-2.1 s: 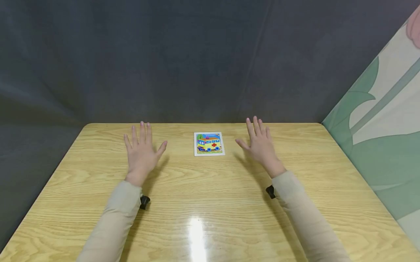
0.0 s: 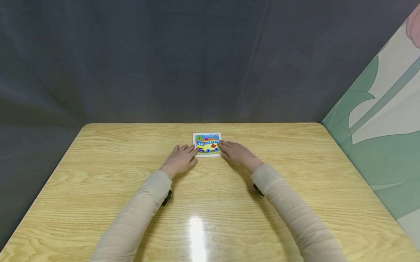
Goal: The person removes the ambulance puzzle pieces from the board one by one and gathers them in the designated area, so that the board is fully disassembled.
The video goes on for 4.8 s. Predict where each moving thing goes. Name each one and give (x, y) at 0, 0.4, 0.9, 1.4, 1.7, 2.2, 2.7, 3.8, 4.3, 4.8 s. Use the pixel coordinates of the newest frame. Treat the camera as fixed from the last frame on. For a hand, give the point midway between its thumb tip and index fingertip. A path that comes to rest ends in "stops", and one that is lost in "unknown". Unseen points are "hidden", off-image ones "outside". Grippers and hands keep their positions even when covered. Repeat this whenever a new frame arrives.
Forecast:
white ambulance puzzle board: (208, 145) (208, 148) (207, 155) (209, 161) (210, 164) stops
green tree corner puzzle piece: (199, 138) (199, 142) (198, 149) (199, 154) (200, 157) stops
blue and pink edge puzzle piece: (207, 137) (207, 140) (206, 147) (207, 152) (208, 156) stops
blue and orange corner puzzle piece: (215, 138) (215, 141) (214, 147) (216, 153) (216, 156) hidden hidden hidden hidden hidden
ambulance windshield puzzle piece: (200, 144) (200, 148) (199, 156) (200, 161) (200, 164) stops
left hand: (204, 154) (203, 159) (202, 158) (202, 165) (202, 168) (201, 169) unknown
right hand: (224, 149) (224, 154) (224, 160) (225, 167) (222, 166) (209, 158) (204, 159) stops

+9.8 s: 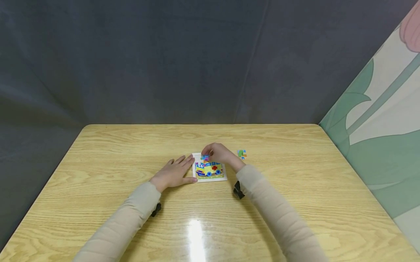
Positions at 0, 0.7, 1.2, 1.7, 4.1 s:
blue and pink edge puzzle piece: (206, 158) (206, 157) (207, 156) (208, 156) (257, 152)
right hand: (210, 158) (208, 160) (209, 159) (209, 159) (265, 149)

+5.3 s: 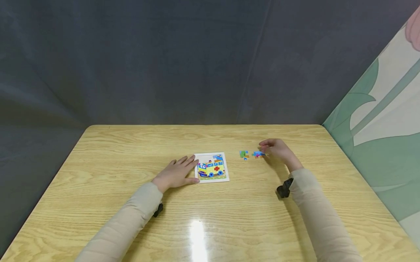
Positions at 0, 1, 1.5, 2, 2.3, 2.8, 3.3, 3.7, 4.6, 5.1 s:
blue and orange corner puzzle piece: (219, 158) (219, 158) (218, 158) (219, 158) (218, 158) (219, 158) (224, 155) (238, 148) (269, 149) (274, 152)
right hand: (265, 148) (225, 155) (222, 158) (222, 159) (222, 159) (224, 158) (229, 153) (244, 145) (275, 145) (281, 150)

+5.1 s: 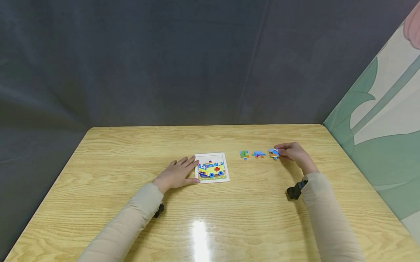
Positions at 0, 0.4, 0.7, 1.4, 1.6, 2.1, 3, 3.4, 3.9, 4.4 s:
right hand: (282, 150) (282, 150) (281, 151) (272, 143) (260, 142) (226, 153) (208, 167) stops

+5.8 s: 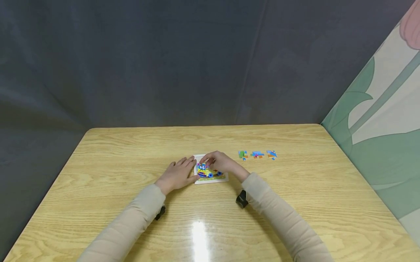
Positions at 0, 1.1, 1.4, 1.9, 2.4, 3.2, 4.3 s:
ambulance windshield puzzle piece: (203, 167) (217, 160) (229, 158) (243, 163) (248, 165) stops
right hand: (210, 166) (224, 159) (237, 157) (251, 161) (255, 164) (256, 165) (230, 158)

